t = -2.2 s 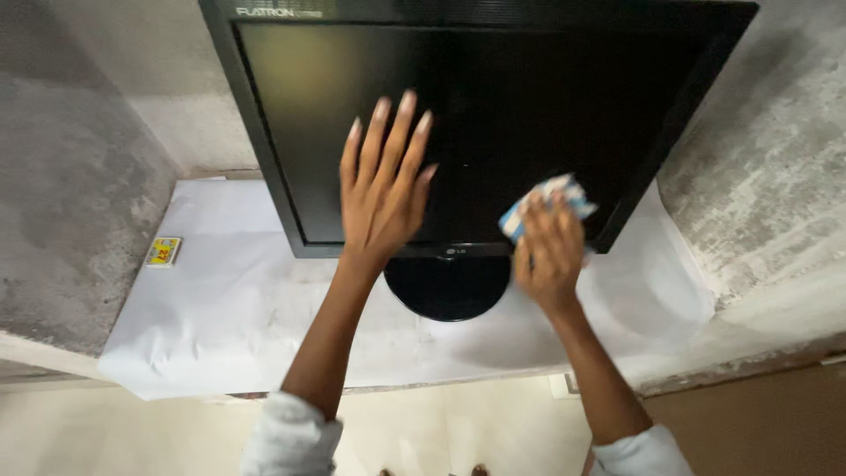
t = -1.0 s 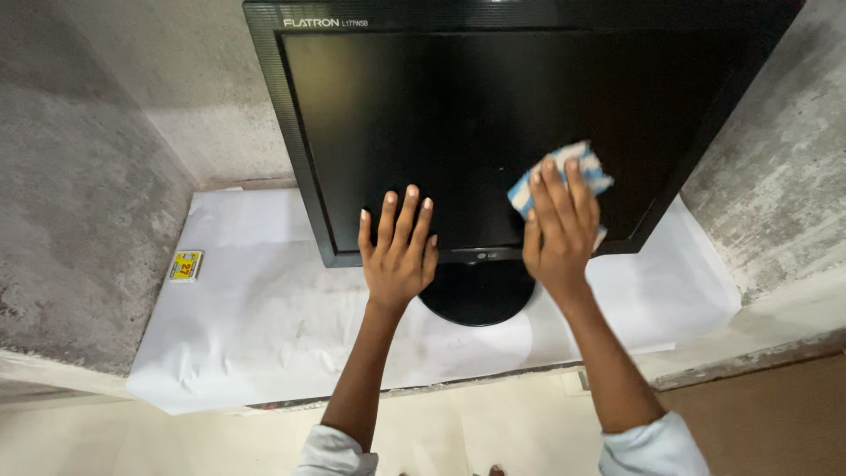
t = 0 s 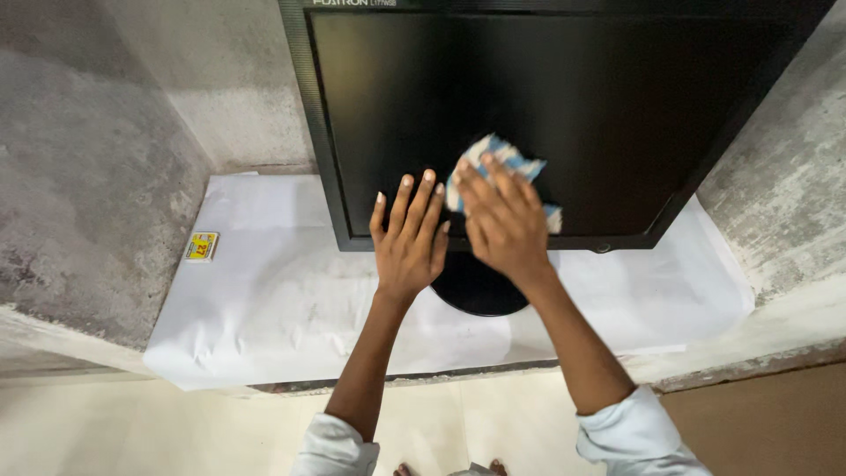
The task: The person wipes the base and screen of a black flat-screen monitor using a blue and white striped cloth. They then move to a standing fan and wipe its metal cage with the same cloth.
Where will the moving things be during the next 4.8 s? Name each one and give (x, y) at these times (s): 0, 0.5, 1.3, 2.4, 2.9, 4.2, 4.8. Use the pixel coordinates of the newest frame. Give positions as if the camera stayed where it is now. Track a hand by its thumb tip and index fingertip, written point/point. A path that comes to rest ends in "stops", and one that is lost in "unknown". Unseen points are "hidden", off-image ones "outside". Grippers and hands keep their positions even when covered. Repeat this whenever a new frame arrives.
blue and white striped cloth: (500, 180) (469, 221) (325, 63) (360, 227) (408, 251) (381, 248) (356, 182)
left hand: (441, 221)/(438, 188) (319, 192)/(338, 197) (305, 199)/(339, 197) (295, 209)/(336, 203) (309, 202)/(346, 220) (312, 201)/(343, 223) (307, 208)/(344, 204)
right hand: (473, 204)/(458, 180) (445, 240)/(432, 216) (275, 77)/(266, 33) (333, 261)/(324, 243) (382, 271)/(372, 264) (355, 272)/(342, 263) (333, 213)/(320, 201)

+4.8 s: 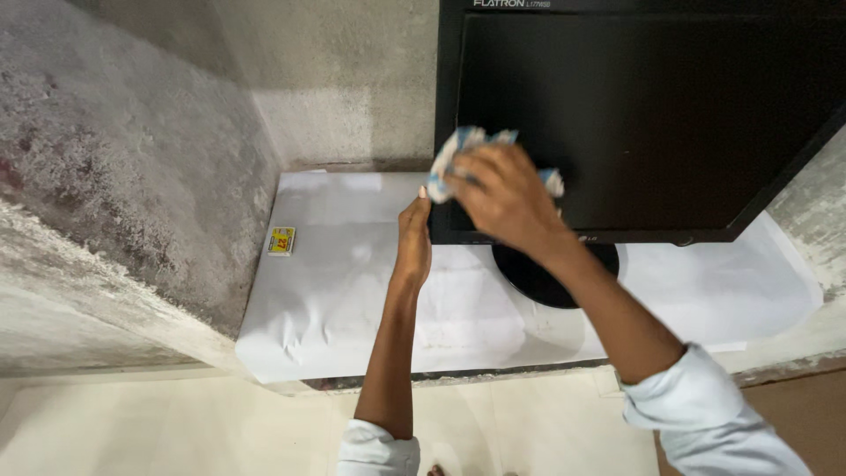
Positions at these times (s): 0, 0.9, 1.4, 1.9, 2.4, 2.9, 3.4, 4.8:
blue and white striped cloth: (485, 164) (560, 53) (732, 55) (524, 50) (536, 54) (649, 63) (788, 68) outside
left hand: (423, 190)/(450, 188) (415, 185)/(430, 220) (421, 174)/(431, 202) outside outside outside outside outside
right hand: (457, 194)/(448, 181) (534, 25)/outside (726, 23)/(735, 1) outside outside outside outside (800, 102)/(840, 70)

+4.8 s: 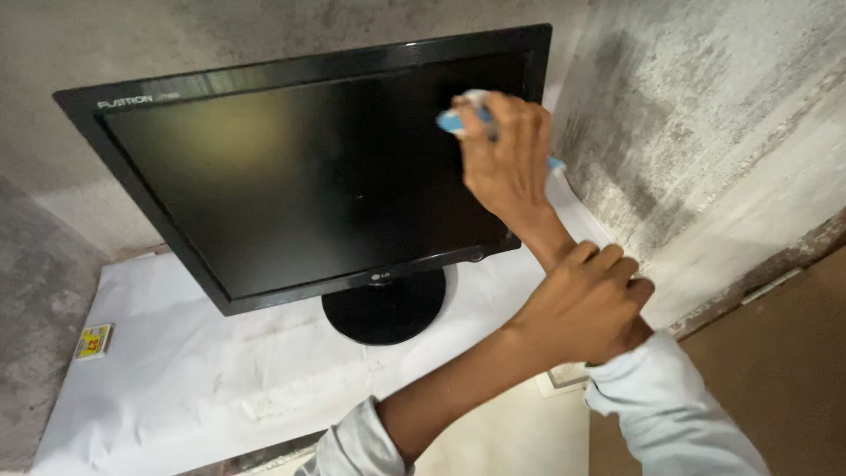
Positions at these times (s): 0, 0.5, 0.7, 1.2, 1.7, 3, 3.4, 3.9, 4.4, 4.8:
blue and white striped cloth: (494, 136) (440, 84) (425, 77) (400, 64) (401, 63) (485, 88) (509, 88) (509, 193) (514, 204) (501, 94)
left hand: (640, 325)/(625, 302) (597, 257)/(581, 227) (611, 303)/(615, 281) (599, 291)/(603, 273) (583, 297)/(586, 276) (355, 65)/(334, 39) (352, 63)/(331, 38) (357, 71)/(329, 46) stops
right hand: (461, 127)/(457, 102) (403, 70)/(385, 41) (387, 65)/(371, 35) (363, 51)/(341, 14) (365, 50)/(344, 16) (474, 24)/(471, 16) (527, 24)/outside (533, 147)/(529, 146) (535, 161)/(531, 168) (520, 19)/outside

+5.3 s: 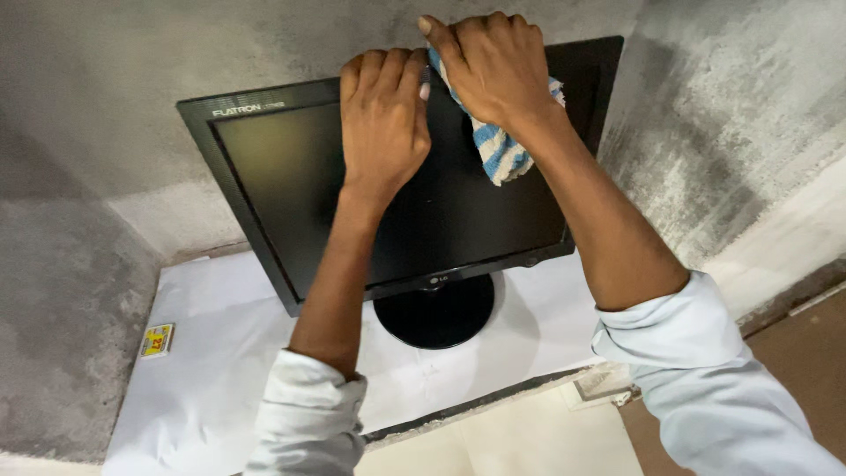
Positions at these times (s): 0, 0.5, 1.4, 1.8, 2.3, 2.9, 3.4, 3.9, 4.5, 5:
blue and white striped cloth: (494, 119) (408, 136) (398, 129) (456, 119) (540, 110) (566, 128) (373, 144) (285, 165) (420, 239) (402, 220)
left hand: (421, 87)/(421, 53) (257, 84)/(258, 97) (264, 89)/(265, 98) (263, 89)/(264, 99) (258, 98)/(259, 99) (249, 126)/(186, 99) (219, 143)/(170, 114) (206, 153)/(193, 118) (217, 155)/(205, 123) (252, 187)/(241, 172)
right hand: (429, 37)/(461, 56) (295, 75)/(349, 81) (331, 68)/(354, 81) (404, 60)/(414, 60) (518, 47)/(519, 54) (557, 88)/(570, 38) (315, 131)/(301, 78) (207, 149)/(189, 111) (396, 247)/(377, 212) (370, 223)/(350, 196)

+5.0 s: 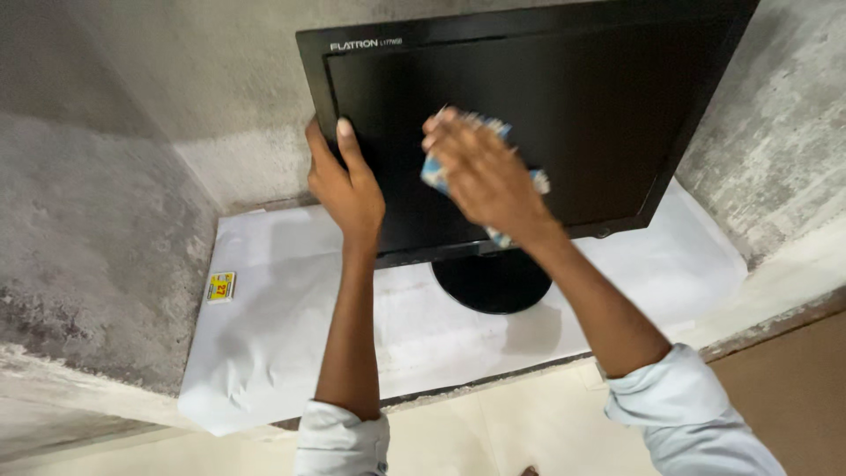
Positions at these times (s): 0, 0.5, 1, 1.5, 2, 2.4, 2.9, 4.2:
blue and white striped cloth: (481, 172) (579, 196) (460, 204) (375, 123) (393, 162) (420, 117) (428, 141) (503, 141)
left hand: (342, 121)/(326, 104) (347, 130)/(324, 116) (323, 143)/(315, 120) (320, 141)/(320, 115) (321, 144)/(321, 121) (322, 139)/(317, 117) stops
right hand: (446, 173)/(432, 141) (577, 175)/(597, 158) (437, 227)/(440, 191) (340, 125)/(353, 65) (358, 164)/(353, 115) (382, 106)/(382, 65) (395, 143)/(384, 107) (471, 140)/(466, 111)

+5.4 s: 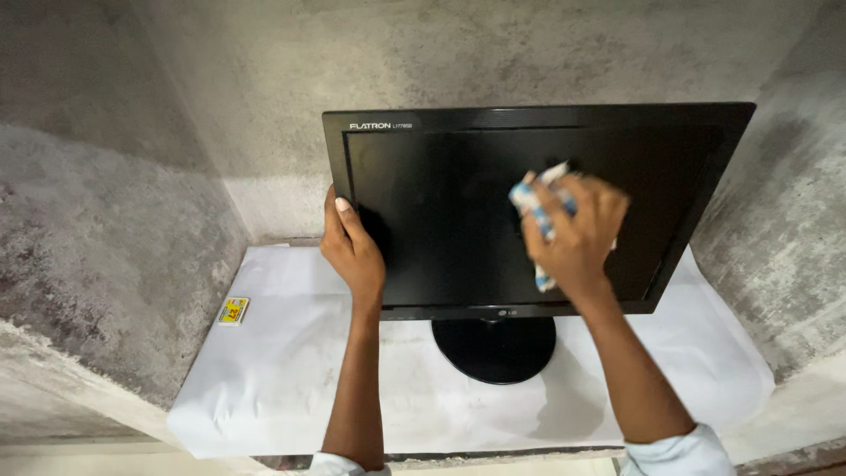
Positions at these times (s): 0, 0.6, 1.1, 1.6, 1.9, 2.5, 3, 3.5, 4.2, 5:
blue and white striped cloth: (551, 218) (572, 212) (597, 215) (605, 222) (609, 222) (644, 220) (635, 247) (416, 252) (434, 272) (462, 258)
right hand: (530, 208)/(534, 181) (549, 204)/(554, 176) (575, 201)/(590, 175) (586, 203)/(600, 176) (588, 210)/(605, 180) (622, 204)/(638, 179) (620, 231)/(639, 207) (384, 251)/(377, 219) (407, 270)/(399, 241) (435, 254)/(430, 226)

